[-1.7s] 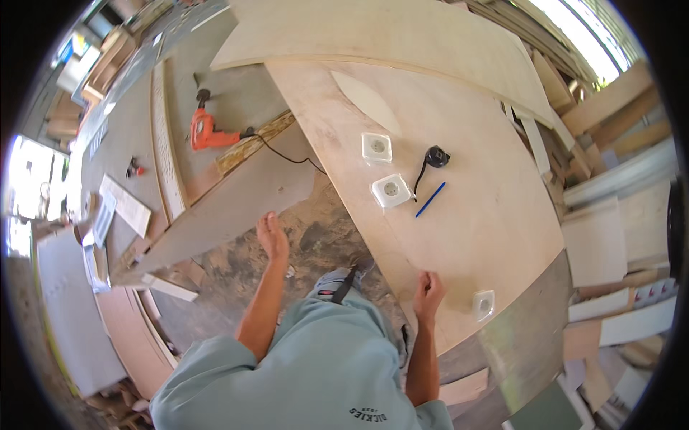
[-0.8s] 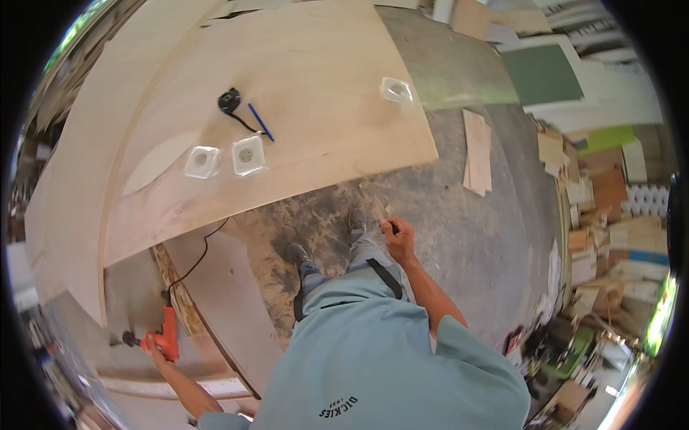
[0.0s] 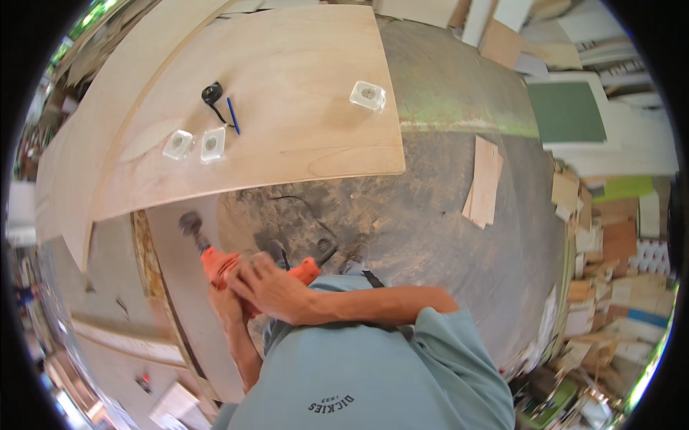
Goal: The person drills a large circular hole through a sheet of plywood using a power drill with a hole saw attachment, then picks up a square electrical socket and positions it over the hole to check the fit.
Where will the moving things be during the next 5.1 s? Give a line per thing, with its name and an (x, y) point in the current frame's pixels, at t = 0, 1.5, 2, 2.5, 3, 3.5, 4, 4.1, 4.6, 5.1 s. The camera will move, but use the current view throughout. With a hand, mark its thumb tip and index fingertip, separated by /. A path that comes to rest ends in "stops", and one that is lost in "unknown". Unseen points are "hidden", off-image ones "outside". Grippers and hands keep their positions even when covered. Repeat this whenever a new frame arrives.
orange power drill with hole saw: (228, 271) (466, 109) (455, 77) (453, 65) (462, 47) (477, 47) (479, 51) (481, 53) (484, 57) (490, 63)
left hand: (236, 269)/(235, 263) (387, 165)/(368, 164) (401, 141)/(360, 178) (393, 140)/(362, 171) (394, 137)/(365, 169) stops
right hand: (258, 294)/(230, 272) (499, 120)/(472, 108) (483, 93)/(455, 83) (485, 91)/(451, 75) (488, 85)/(458, 66) (496, 89)/(467, 69) (496, 91)/(468, 72) (497, 95)/(471, 76) (497, 98)/(475, 81) (496, 100)/(480, 86)

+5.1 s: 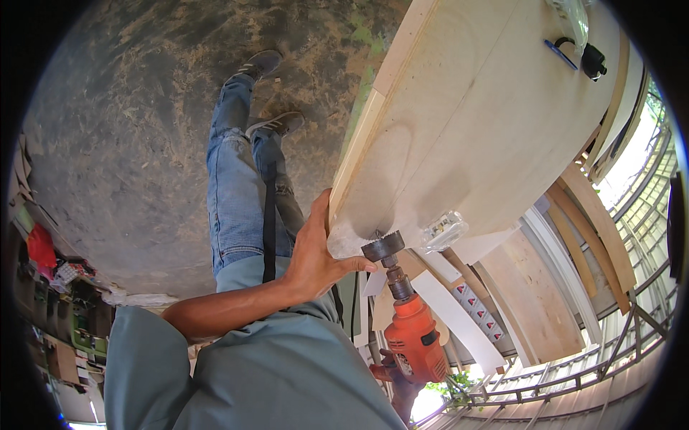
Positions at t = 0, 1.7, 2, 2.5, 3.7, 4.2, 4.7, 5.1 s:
orange power drill with hole saw: (412, 333) (376, 359) (377, 350) (391, 342) (391, 339) stops
left hand: (375, 269)/(334, 188) (366, 261)/(331, 202) (341, 201)/(322, 191) (348, 183)/(329, 175) (352, 185)/(329, 179) stops
right hand: (389, 371)/(402, 347) (373, 389)/(412, 370) (370, 391)/(417, 367) (372, 390)/(421, 357) (368, 386)/(418, 356) (372, 384)/(422, 353) stops

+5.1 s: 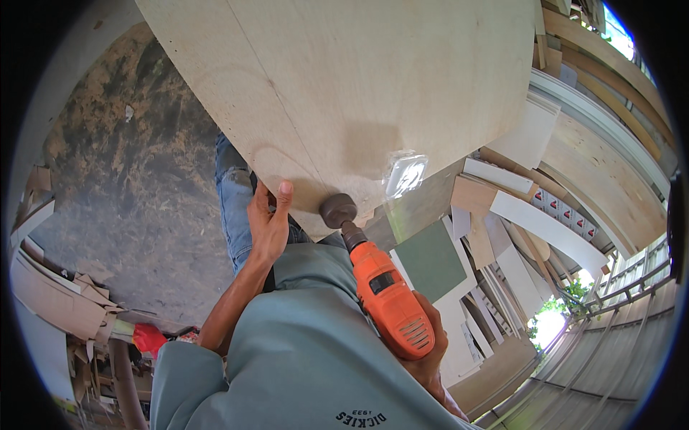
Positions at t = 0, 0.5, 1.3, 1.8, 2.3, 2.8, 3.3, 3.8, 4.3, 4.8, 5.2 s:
orange power drill with hole saw: (383, 284) (383, 283) (379, 277) (375, 275) (370, 272) stops
left hand: (286, 181)/(287, 183) (285, 182)/(286, 184) (284, 183)/(280, 178) (284, 177)/(283, 179) (280, 176)/(278, 174) (274, 175)/(275, 175) (272, 175)/(274, 176) (272, 174)/(273, 178) (272, 174)/(273, 172) stops
right hand: (378, 332)/(418, 292) (377, 330)/(417, 291) (372, 330)/(413, 283) (374, 326)/(409, 280) (370, 319)/(403, 273) stops

